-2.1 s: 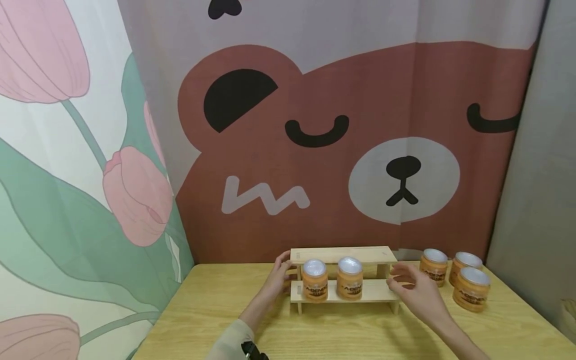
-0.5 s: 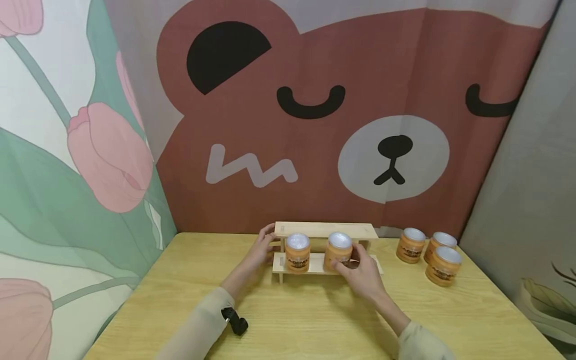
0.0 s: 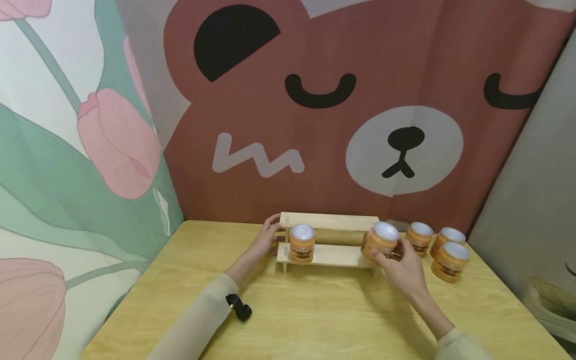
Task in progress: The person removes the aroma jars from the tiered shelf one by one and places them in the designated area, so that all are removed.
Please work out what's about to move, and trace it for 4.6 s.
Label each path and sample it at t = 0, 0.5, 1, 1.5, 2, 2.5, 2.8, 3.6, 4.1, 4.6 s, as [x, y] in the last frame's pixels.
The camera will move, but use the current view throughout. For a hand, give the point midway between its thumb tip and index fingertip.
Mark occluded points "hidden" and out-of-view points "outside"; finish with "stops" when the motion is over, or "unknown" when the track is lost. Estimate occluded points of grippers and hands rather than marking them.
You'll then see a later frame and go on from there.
orange aroma jar with silver lid: [381, 242] [417, 241] [425, 246] [422, 251] [420, 256] [419, 257] [419, 257] [424, 257] stops
right hand: [384, 244] [421, 242] [426, 248] [425, 253] [422, 258] [422, 258] [423, 254] [397, 238] [347, 247] [320, 247]

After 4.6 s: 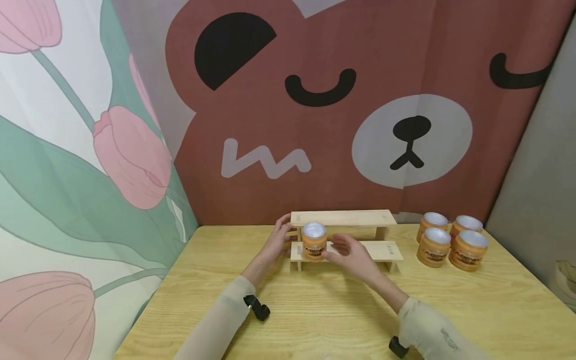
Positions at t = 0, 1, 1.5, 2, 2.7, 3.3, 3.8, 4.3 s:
orange aroma jar with silver lid: [314, 241] [314, 242] [315, 242] [323, 244] [351, 244] [380, 247] [407, 249] [428, 251]
right hand: [331, 244] [316, 246] [317, 247] [324, 247] [353, 249] [383, 249] [410, 251] [430, 256]

